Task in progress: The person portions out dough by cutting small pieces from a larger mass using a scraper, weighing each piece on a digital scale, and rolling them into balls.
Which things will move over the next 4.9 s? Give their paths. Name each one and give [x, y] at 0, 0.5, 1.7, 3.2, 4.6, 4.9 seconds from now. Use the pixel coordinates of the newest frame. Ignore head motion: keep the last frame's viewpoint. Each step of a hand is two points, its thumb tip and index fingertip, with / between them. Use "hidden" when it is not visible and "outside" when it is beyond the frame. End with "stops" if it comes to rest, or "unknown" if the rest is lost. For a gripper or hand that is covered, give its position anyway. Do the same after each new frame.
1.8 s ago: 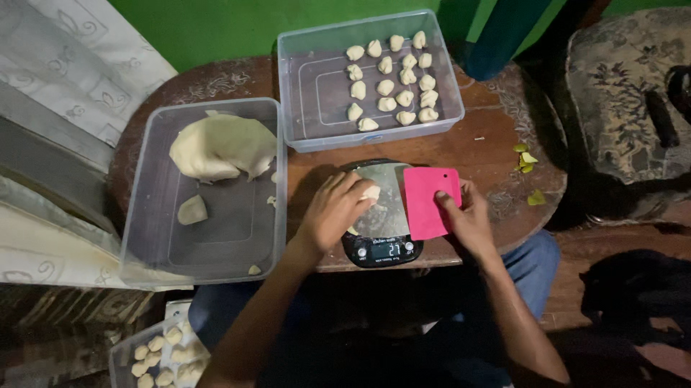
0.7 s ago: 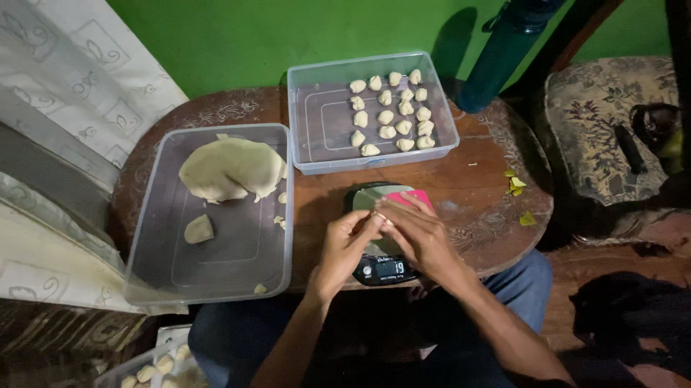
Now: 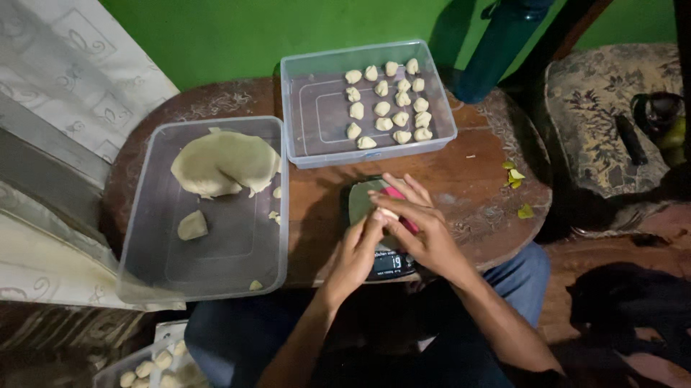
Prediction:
small round dough ball: [388, 213] [397, 213] [396, 203] [394, 208] [398, 212] [391, 202]
left hand: [385, 203]/[395, 213] [391, 218]/[398, 202] [385, 208]/[396, 208] [392, 203]/[395, 197] [394, 206]/[408, 224] [393, 205]/[401, 199]
right hand: [381, 219]/[371, 202] [397, 217]/[389, 203] [393, 205]/[389, 190] [396, 216]/[380, 188] [396, 225]/[388, 194] [395, 211]/[386, 191]

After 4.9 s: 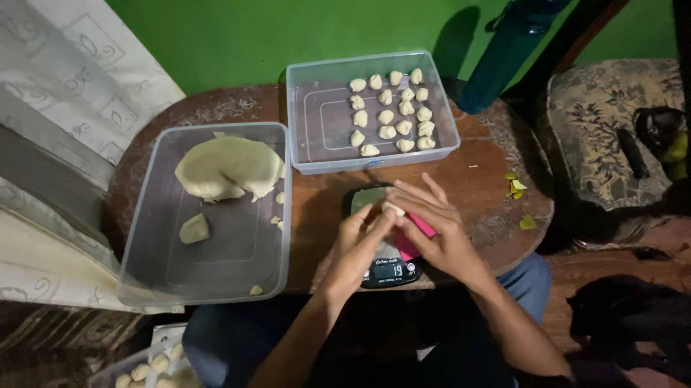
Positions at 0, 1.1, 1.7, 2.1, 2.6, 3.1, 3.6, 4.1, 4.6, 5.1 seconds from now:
pink plastic dough scraper: [413, 232] [413, 232] [413, 232] [413, 232] [404, 215] [242, 219] [209, 230] [204, 233] [227, 228] [460, 205]
small round dough ball: [394, 210] [368, 132] [348, 158] stops
oblong dough piece: [194, 228] [194, 228] [194, 228] [194, 228] [204, 233] [214, 238] [209, 239] [192, 245] [194, 252] [365, 220]
left hand: [397, 213]/[404, 208] [327, 144]/[326, 137] [325, 148]/[327, 149] [323, 144]/[329, 142] [206, 214]/[204, 207] [209, 240]/[209, 227] [210, 241]/[206, 238] [199, 249]/[199, 247] [198, 255]/[194, 248] [363, 220]/[361, 207]
right hand: [399, 219]/[390, 200] [356, 136]/[341, 122] [337, 153]/[340, 149] [388, 192]/[408, 172] [392, 220]/[399, 204] [220, 233]/[229, 211] [200, 253]/[202, 237] [190, 248]/[190, 233] [214, 240]/[218, 219] [459, 208]/[470, 199]

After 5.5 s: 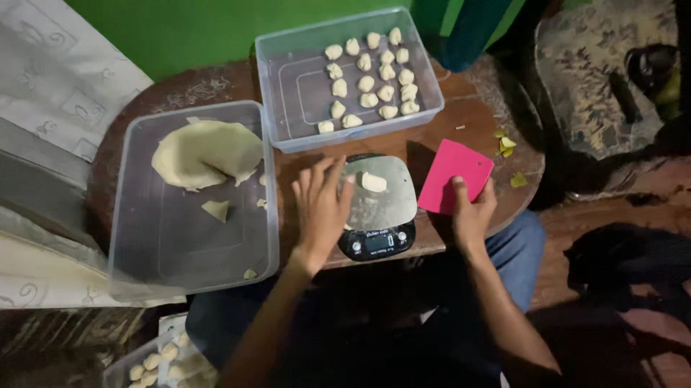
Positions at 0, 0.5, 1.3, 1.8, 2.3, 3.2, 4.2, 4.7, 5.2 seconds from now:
pink plastic dough scraper: [455, 178] [456, 178] [388, 190] [394, 192] [368, 193] [443, 185] [449, 182] [452, 183] [456, 186]
oblong dough piece: [374, 182] [374, 182] [361, 183] [364, 188] [366, 187] [369, 186] [369, 186] [369, 186] [364, 201]
tiny dough trimming: hidden hidden hidden hidden hidden [337, 197] [257, 206] hidden hidden
left hand: [349, 180]/[344, 158] [356, 184]/[356, 174] [365, 194]/[364, 185] [360, 199]/[358, 192] [355, 209]/[353, 201] [339, 207]/[328, 199] [245, 204]/[249, 206] [301, 166]/[293, 149] [361, 209]/[368, 202]
right hand: [455, 179]/[464, 175] [456, 177]/[464, 178] [385, 194]/[403, 190] [394, 196]/[408, 187] [371, 209]/[379, 190] [436, 183]/[445, 177] [457, 183]/[462, 176] [452, 184]/[463, 175] [456, 189]/[466, 184]

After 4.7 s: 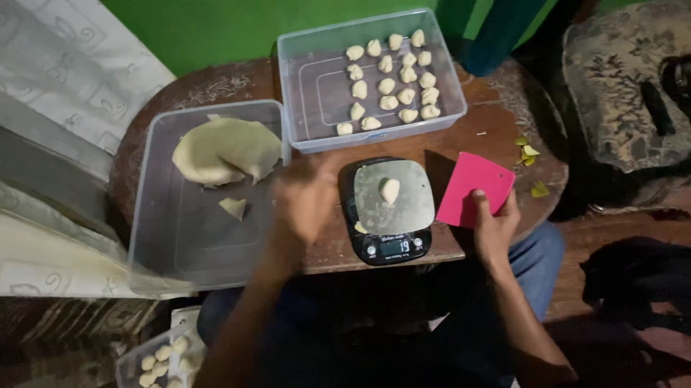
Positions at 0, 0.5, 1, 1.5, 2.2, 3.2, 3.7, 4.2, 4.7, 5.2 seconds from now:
pink plastic dough scraper: [474, 191] [477, 195] [474, 196] [473, 194] [431, 184] [182, 226] [192, 224] [373, 182] [477, 186] [479, 183]
oblong dough piece: [390, 191] [382, 206] [341, 116] [333, 111] stops
small pale dough piece: [233, 207] [233, 207] [233, 207] [233, 207] [228, 214] [217, 224] [211, 228] [241, 206] [391, 194] [390, 193]
left hand: [323, 169]/[316, 151] [381, 214]/[388, 207] [337, 114]/[336, 107] [312, 103]/[311, 84] [221, 224]/[227, 201] [191, 229]/[196, 232] [187, 239]/[189, 239] [217, 221]/[220, 207] [381, 193]/[391, 176] [363, 180]/[368, 166]
right hand: [474, 193]/[485, 183] [478, 197]/[488, 193] [479, 196]/[486, 189] [480, 196]/[488, 188] [436, 187]/[451, 173] [191, 235]/[191, 222] [198, 233]/[198, 213] [374, 185]/[383, 171] [477, 188]/[488, 182] [481, 188]/[491, 181]

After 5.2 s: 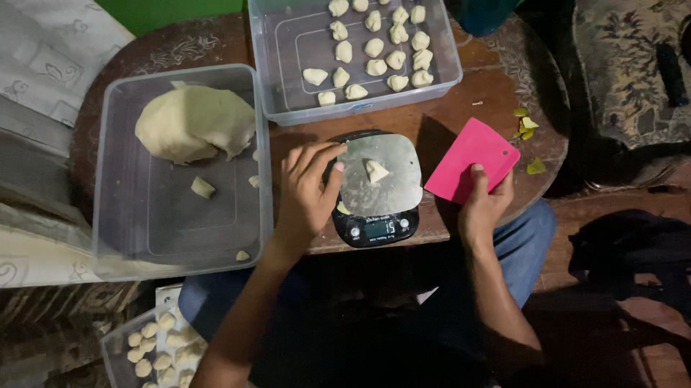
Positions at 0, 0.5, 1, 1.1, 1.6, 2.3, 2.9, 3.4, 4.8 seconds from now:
pink plastic dough scraper: [472, 162] [471, 161] [465, 163] [465, 162] [467, 162] [475, 164] [474, 165] [475, 166] [452, 164]
small dough scrap: [254, 181] [254, 181] [257, 183] [257, 183] [255, 186] [377, 167] hidden hidden hidden
left hand: [339, 163]/[346, 146] [337, 176]/[342, 164] [239, 191]/[238, 185] [243, 190]/[238, 197] [256, 187]/[248, 185] [376, 173]/[380, 165] [412, 302]/[395, 304] [372, 265]/[351, 245] [366, 189]/[376, 174]
right hand: [473, 167]/[485, 160] [471, 168]/[485, 158] [469, 170]/[479, 160] [468, 169]/[477, 163] [467, 166]/[479, 160] [474, 167]/[489, 158] [476, 168]/[488, 164] [478, 171]/[491, 163] [465, 162]/[473, 151]

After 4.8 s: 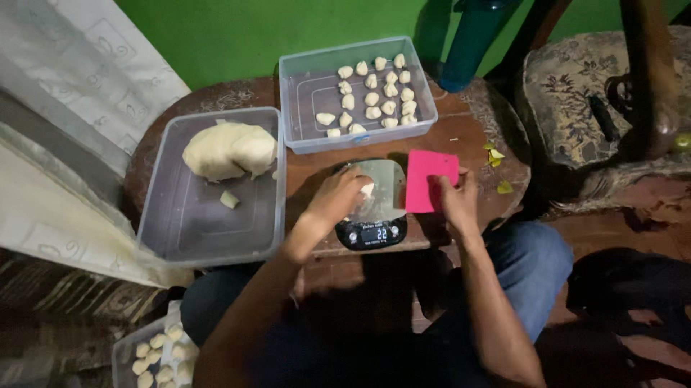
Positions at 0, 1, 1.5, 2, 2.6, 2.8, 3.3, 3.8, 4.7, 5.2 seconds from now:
pink plastic dough scraper: [432, 181] [398, 150] stops
small pale dough piece: [367, 190] [348, 153] [343, 158] [337, 153] [343, 161] [348, 164] [345, 161] [347, 159] [345, 157] [340, 160]
left hand: [362, 198]/[370, 186] [334, 140]/[345, 139] [334, 144]/[346, 141] [332, 140]/[342, 138] [331, 146]/[341, 148] [334, 149]/[347, 151] [325, 132]/[349, 148] [341, 139]/[355, 156] [332, 144]/[346, 146] [314, 132]/[332, 140]
right hand: [440, 177]/[447, 170] [334, 138]/[330, 129] [325, 143]/[320, 129] [334, 140]/[319, 123] [335, 147]/[324, 130] [334, 146]/[327, 134] [332, 156]/[328, 137] [335, 151]/[331, 135] [336, 147]/[326, 133] [325, 155]/[319, 134]

